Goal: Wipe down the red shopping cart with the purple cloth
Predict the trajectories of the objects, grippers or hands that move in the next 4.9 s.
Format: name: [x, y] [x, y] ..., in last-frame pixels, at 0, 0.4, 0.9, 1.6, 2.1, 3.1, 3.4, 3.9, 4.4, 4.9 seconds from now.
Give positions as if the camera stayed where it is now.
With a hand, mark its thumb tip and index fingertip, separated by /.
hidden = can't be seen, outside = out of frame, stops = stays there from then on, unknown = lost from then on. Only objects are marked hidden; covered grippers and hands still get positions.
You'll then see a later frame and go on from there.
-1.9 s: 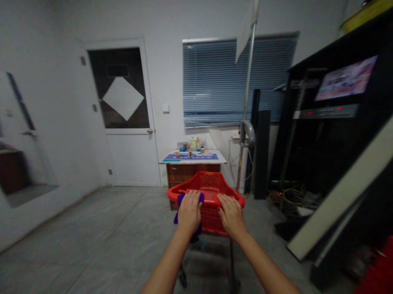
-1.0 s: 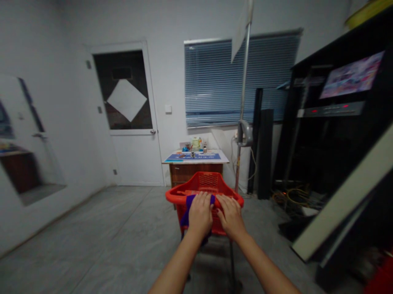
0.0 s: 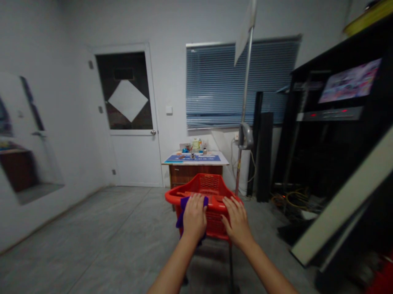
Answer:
red shopping cart: [208, 208] [205, 208] [201, 206] [202, 206] [201, 206] [198, 206] stops
purple cloth: [188, 212] [190, 212] [191, 213] [186, 213] [188, 212] [192, 215] [185, 213] [180, 213] [186, 213] [178, 217]
left hand: [202, 206]/[204, 196] [205, 207]/[208, 197] [205, 210]/[208, 198] [198, 207]/[202, 195] [200, 209]/[204, 197] [205, 211]/[209, 200] [198, 209]/[201, 198] [191, 208]/[195, 197] [196, 211]/[201, 200] [191, 211]/[195, 200]
right hand: [222, 214]/[223, 198] [222, 214]/[225, 198] [215, 216]/[216, 199] [213, 217]/[217, 199] [216, 217]/[220, 198] [212, 217]/[212, 199] [208, 216]/[210, 199] [209, 218]/[214, 198] [211, 217]/[214, 198] [198, 218]/[199, 200]

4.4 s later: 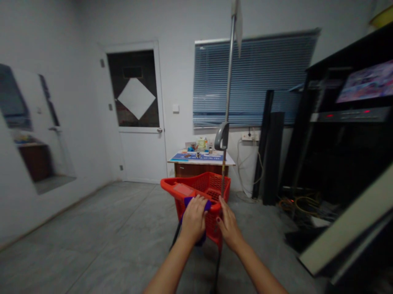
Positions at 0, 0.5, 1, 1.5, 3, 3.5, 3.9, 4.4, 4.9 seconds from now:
purple cloth: [192, 212] [184, 217] [178, 215] [173, 215] [161, 213] [152, 218] [150, 221] [149, 219] [148, 218]
left hand: [202, 211]/[207, 200] [196, 211]/[201, 200] [191, 211]/[195, 200] [186, 211]/[191, 200] [170, 206]/[175, 196] [167, 212]/[174, 200] [164, 212]/[169, 199] stops
right hand: [217, 218]/[220, 199] [204, 218]/[205, 200] [196, 218]/[198, 200] [191, 217]/[193, 200] [194, 205]/[194, 197] [186, 213]/[189, 200] [181, 214]/[187, 201] [180, 217]/[187, 203] [177, 217]/[185, 203]

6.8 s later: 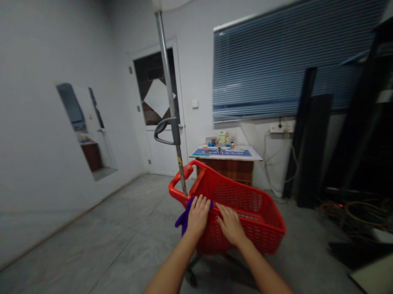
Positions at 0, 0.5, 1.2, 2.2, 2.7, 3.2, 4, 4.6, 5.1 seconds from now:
purple cloth: [190, 213] [189, 212] [189, 211] [191, 213] [190, 213] [188, 213] [192, 213] [198, 214] [199, 215]
left hand: [204, 208]/[209, 200] [203, 207]/[208, 198] [202, 207]/[207, 199] [205, 209]/[210, 200] [204, 209]/[208, 200] [201, 208]/[205, 199] [206, 210]/[211, 200] [209, 212]/[215, 203] [212, 212]/[216, 203]

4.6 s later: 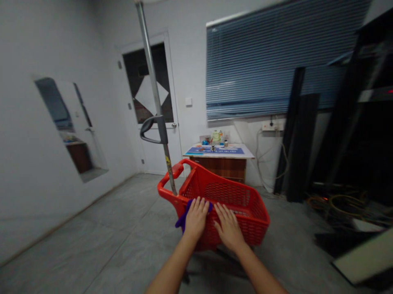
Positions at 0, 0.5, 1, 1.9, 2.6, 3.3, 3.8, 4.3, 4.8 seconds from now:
purple cloth: [190, 214] [192, 215] [190, 215] [185, 216] [192, 217] [199, 216] [198, 218] [193, 217] [196, 218]
right hand: [216, 221]/[214, 205] [216, 222]/[215, 206] [215, 221]/[217, 206] [216, 221]/[218, 206] [221, 221]/[223, 207] [220, 221]/[221, 206] [219, 221]/[222, 207] [219, 221]/[222, 206] [224, 224]/[226, 209]

